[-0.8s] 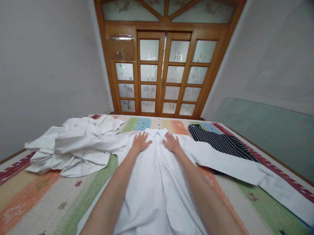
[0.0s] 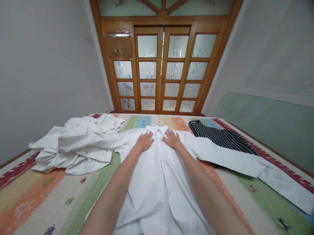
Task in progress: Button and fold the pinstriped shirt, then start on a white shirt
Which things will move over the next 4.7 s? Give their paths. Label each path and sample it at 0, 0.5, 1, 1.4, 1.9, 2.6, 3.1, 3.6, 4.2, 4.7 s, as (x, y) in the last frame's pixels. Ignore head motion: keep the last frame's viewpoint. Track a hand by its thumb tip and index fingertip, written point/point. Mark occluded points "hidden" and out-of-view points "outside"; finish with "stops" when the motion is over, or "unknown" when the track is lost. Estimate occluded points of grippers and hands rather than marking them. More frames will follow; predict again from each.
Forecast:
left hand: (153, 139)/(153, 134) (157, 140)/(154, 135) (156, 141)/(158, 139) stops
right hand: (164, 137)/(165, 131) (163, 138)/(167, 134) (158, 137)/(158, 139) (158, 139)/(159, 140) (159, 139)/(159, 140) (162, 137)/(161, 140) (163, 137)/(161, 140) (162, 137)/(160, 140) (160, 138)/(159, 139) (160, 139)/(158, 139)

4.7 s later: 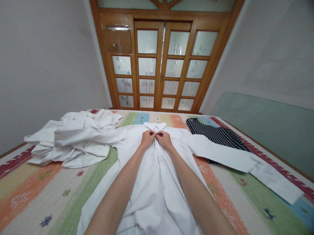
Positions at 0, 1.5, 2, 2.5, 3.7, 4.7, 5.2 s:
white long-sleeved button-up shirt: (156, 168) (156, 168) (156, 168) (155, 167) (156, 173) (153, 181) (154, 181)
left hand: (155, 134)/(156, 135) (153, 135)/(155, 134) (153, 136)/(156, 134) (154, 136)/(155, 136) (138, 167)/(141, 155) (80, 225)/(88, 216) outside/(75, 234)
right hand: (157, 136)/(155, 136) (159, 134)/(157, 133) (158, 135)/(154, 133) (157, 133)/(153, 130) (173, 172)/(167, 160) outside unknown

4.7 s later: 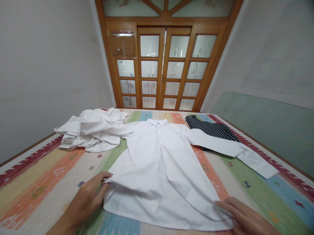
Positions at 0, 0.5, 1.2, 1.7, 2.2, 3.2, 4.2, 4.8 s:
left hand: (108, 182)/(112, 179) (100, 197)/(103, 190) (114, 159)/(112, 160) (126, 136)/(125, 131) (126, 132)/(125, 127) (156, 156)/(152, 156) (158, 154)/(154, 154) (157, 151)/(157, 151)

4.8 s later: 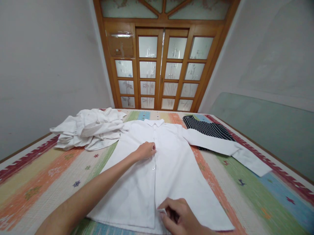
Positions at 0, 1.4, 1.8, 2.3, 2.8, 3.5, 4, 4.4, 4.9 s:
left hand: (154, 151)/(154, 151) (154, 151)/(153, 155) (157, 147)/(155, 152) (151, 142)/(153, 142) (150, 137)/(153, 138) (152, 141)/(154, 138) (149, 145)/(148, 138) (145, 147)/(140, 143) (154, 139)/(155, 140)
right hand: (161, 216)/(160, 217) (164, 218)/(171, 218) (154, 224)/(156, 228) (153, 196)/(159, 201) (157, 136)/(156, 138) stops

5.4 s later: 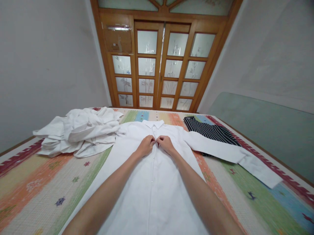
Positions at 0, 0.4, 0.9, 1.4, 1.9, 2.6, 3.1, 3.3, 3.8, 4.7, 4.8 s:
left hand: (154, 142)/(155, 143) (154, 141)/(155, 142) (153, 142)/(153, 141) (154, 141)/(154, 144) (153, 142)/(153, 145) (151, 142)/(152, 144) (146, 142)/(146, 141) (146, 143)/(145, 139) (146, 143)/(143, 137) (153, 144)/(154, 137) (153, 143)/(154, 136)
right hand: (158, 141)/(157, 144) (157, 141)/(156, 143) (157, 141)/(156, 144) (155, 143)/(155, 143) (156, 144)/(155, 142) (156, 142)/(156, 143) (154, 144)/(152, 139) (153, 145)/(152, 137) (152, 141)/(154, 133) (155, 134)/(153, 129) (155, 133)/(153, 129)

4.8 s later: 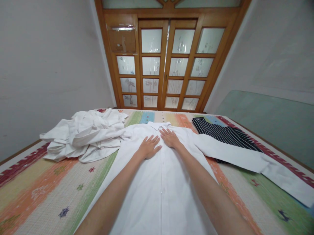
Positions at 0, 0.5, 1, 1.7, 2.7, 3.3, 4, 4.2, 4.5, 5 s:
left hand: (161, 147)/(161, 139) (161, 147)/(161, 141) (162, 147)/(163, 147) (164, 144)/(162, 144) (155, 143)/(159, 142) (152, 152)/(155, 146) (161, 164)/(162, 163) (161, 164)/(162, 163) (162, 163)/(163, 163) (162, 160)/(163, 161)
right hand: (162, 136)/(160, 131) (162, 136)/(161, 128) (161, 135)/(159, 131) (162, 134)/(159, 130) (165, 161)/(161, 152) (162, 162)/(163, 161) (167, 157)/(167, 162) (167, 159)/(168, 163) stops

